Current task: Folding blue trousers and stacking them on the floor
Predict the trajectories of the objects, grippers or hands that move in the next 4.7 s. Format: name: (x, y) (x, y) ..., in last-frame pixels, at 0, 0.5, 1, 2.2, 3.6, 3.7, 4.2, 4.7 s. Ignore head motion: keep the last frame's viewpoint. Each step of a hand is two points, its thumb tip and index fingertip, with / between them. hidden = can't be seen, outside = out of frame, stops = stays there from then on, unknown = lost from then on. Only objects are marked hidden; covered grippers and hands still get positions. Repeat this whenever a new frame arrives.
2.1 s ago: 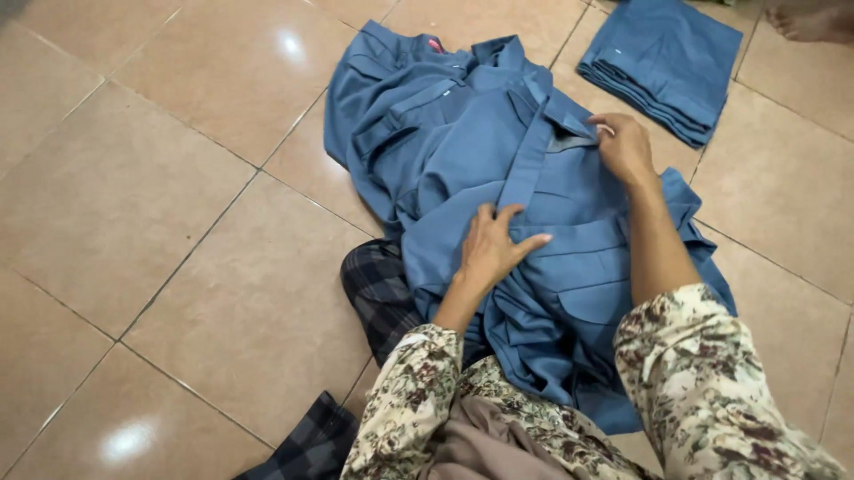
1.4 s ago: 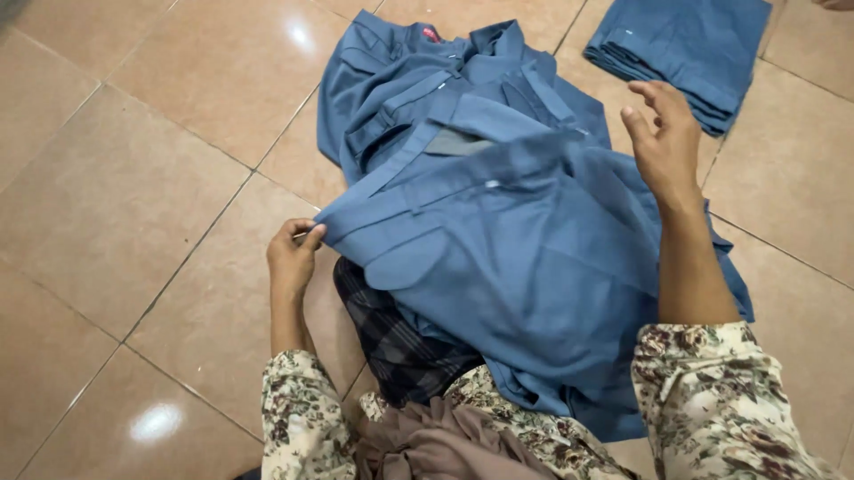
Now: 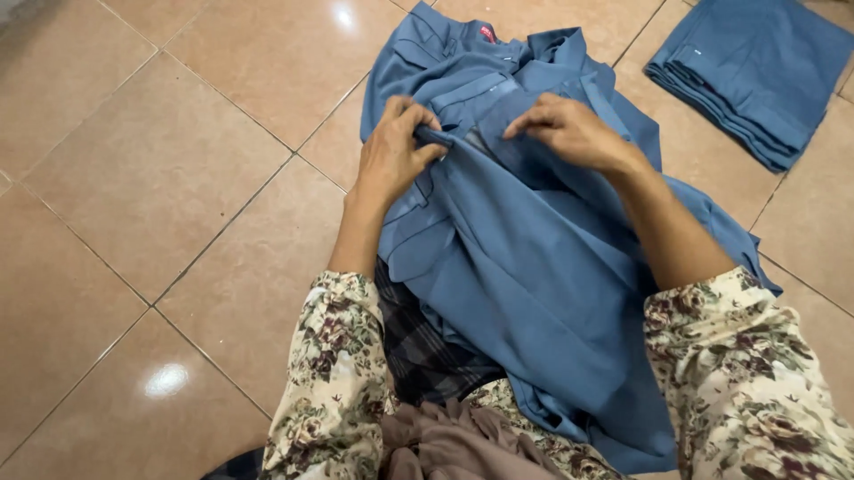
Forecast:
blue trousers: (534, 253) (551, 275) (535, 285) (202, 210) (188, 297) (179, 305) (54, 336) (206, 326)
left hand: (439, 153)/(432, 131) (458, 139)/(466, 116) (371, 89)/(374, 73) (30, 361)/(20, 348) (104, 363)/(133, 361) (72, 383)/(108, 371) outside outside
right hand: (533, 131)/(513, 136) (493, 186)/(508, 164) (587, 289)/(598, 268) (301, 172)/(299, 163) (348, 256)/(349, 256) (364, 242)/(362, 239) (297, 169)/(268, 158) (382, 267)/(368, 273)

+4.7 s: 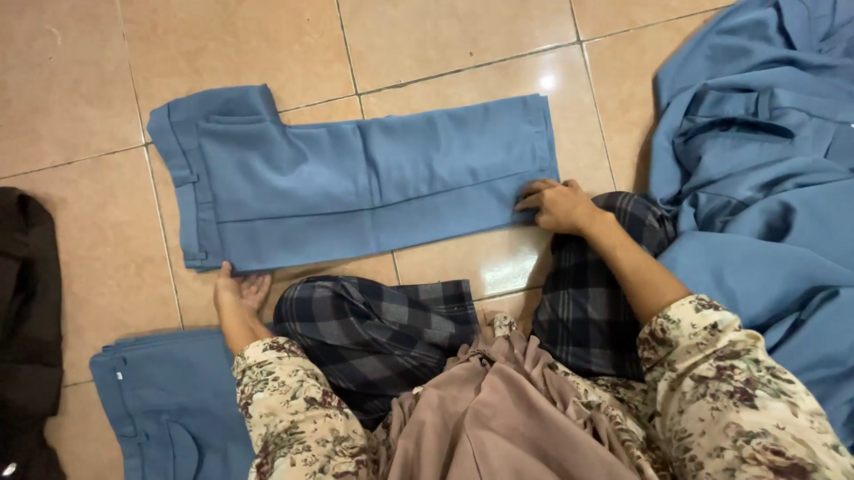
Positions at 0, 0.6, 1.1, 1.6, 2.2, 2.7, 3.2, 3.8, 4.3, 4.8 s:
blue trousers: (360, 180) (358, 176) (358, 172) (346, 174) (346, 174) (346, 174) (346, 174) (365, 175) (377, 178) (429, 176)
left hand: (220, 257)/(232, 280) (388, 199)/(365, 167) (393, 195)/(366, 166) (408, 189)/(385, 160) (362, 162)/(336, 140) (335, 152)/(315, 127) (396, 180)/(374, 158) (408, 203)/(380, 189) (410, 201)/(391, 193) (528, 192)/(520, 181)
right hand: (540, 213)/(519, 210) (523, 127)/(544, 114) (522, 139)/(536, 135) (519, 137)/(542, 109) (522, 135)/(535, 108) (504, 124)/(512, 95) (479, 168)/(481, 139) (535, 175)/(568, 159) (544, 144)/(562, 125) (631, 146)/(626, 131)

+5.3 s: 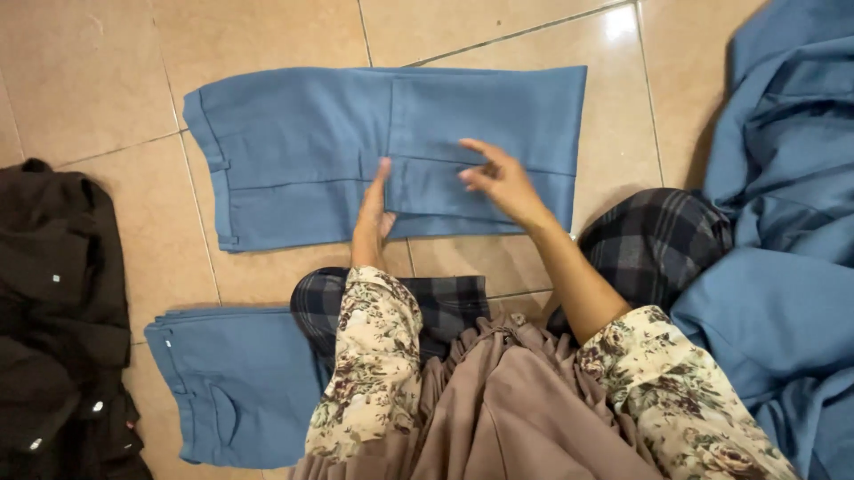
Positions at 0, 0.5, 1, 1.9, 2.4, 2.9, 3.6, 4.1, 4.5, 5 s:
blue trousers: (387, 157) (387, 157) (387, 157) (386, 145) (438, 139) (484, 146) (461, 142) stops
left hand: (380, 165)/(399, 169) (405, 178)/(385, 152) (406, 159)/(383, 134) (416, 188)/(399, 159) (456, 183)/(441, 165) (555, 170)/(546, 160) (386, 179)/(374, 171) (436, 174)/(408, 148) stops
right hand: (464, 175)/(465, 139) (496, 151)/(495, 123) (538, 128)/(559, 99) (561, 165)/(589, 141) (627, 117)/(622, 106) (556, 141)/(564, 99) (487, 161)/(482, 143) (446, 182)/(447, 149) (505, 137)/(522, 106) (520, 100)/(539, 65)

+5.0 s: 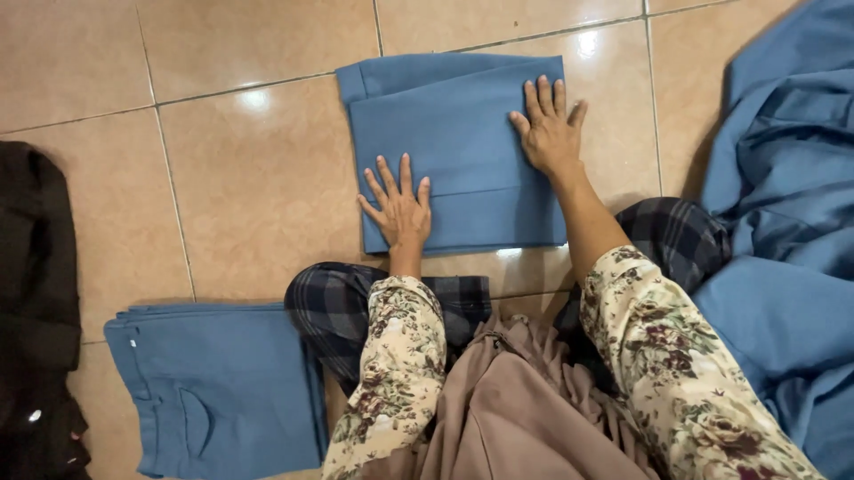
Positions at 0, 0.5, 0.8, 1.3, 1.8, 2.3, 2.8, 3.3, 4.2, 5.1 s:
blue trousers: (456, 153) (464, 155) (463, 171) (386, 219) (460, 160) (453, 160) (457, 162) (452, 175) (132, 419) (179, 427)
left hand: (424, 181)/(401, 155) (399, 202)/(368, 199) (402, 207)/(382, 216) (358, 194)/(327, 203) (459, 206)/(449, 184) (460, 203)/(455, 175) (396, 183)/(361, 176) (395, 192)/(377, 191) (121, 477)/outside (230, 475)/outside
right hand: (513, 115)/(533, 82) (476, 263)/(486, 203) (492, 260)/(496, 198) (476, 261)/(467, 249) (526, 211)/(537, 193) (493, 206)/(498, 177) (519, 198)/(552, 166) (511, 213)/(522, 185) (209, 342)/(191, 313) (259, 348)/(233, 327)

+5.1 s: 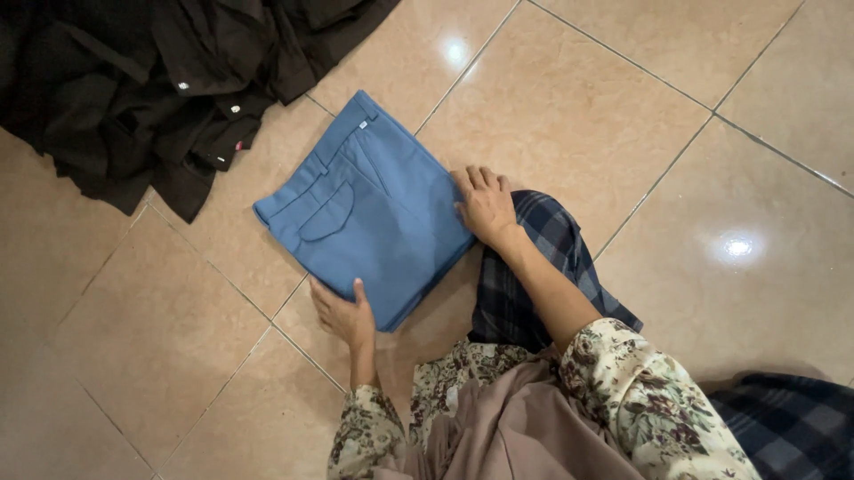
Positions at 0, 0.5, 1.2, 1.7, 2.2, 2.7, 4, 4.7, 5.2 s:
blue trousers: (371, 213) (390, 188) stops
left hand: (359, 278)/(310, 279) (411, 173)/(371, 153) (535, 129)/(503, 93) (650, 146)/(629, 102) (800, 229)/(805, 177) outside outside outside outside
right hand: (458, 208)/(456, 173) (473, 175)/(479, 139) (575, 152)/(595, 117) (691, 176)/(722, 146) (842, 259)/outside outside outside outside outside

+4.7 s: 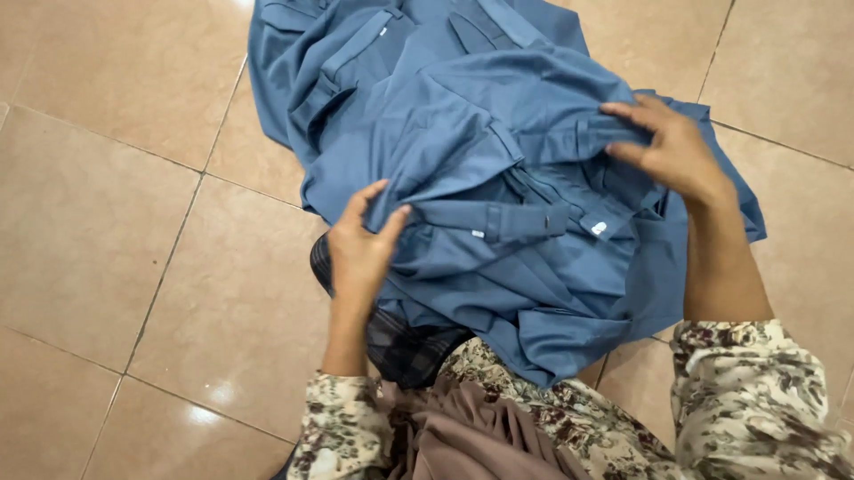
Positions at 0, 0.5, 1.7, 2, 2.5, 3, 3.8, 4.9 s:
blue trousers: (500, 213) (371, 170) (407, 160) (409, 169) (371, 182) (314, 201) (252, 270) (257, 323)
left hand: (403, 212)/(380, 183) (263, 245)/(248, 217) (266, 261)/(263, 254) (279, 231)/(276, 252) (231, 233)/(240, 238) (108, 253)/(155, 242) (36, 336)/(14, 354) outside
right hand: (614, 156)/(605, 107) (410, 7)/outside (309, 193)/(326, 161) (328, 194)/(336, 178) (221, 145)/(221, 138) (139, 265)/(122, 267) (250, 242)/(244, 239) (284, 361)/(275, 339)

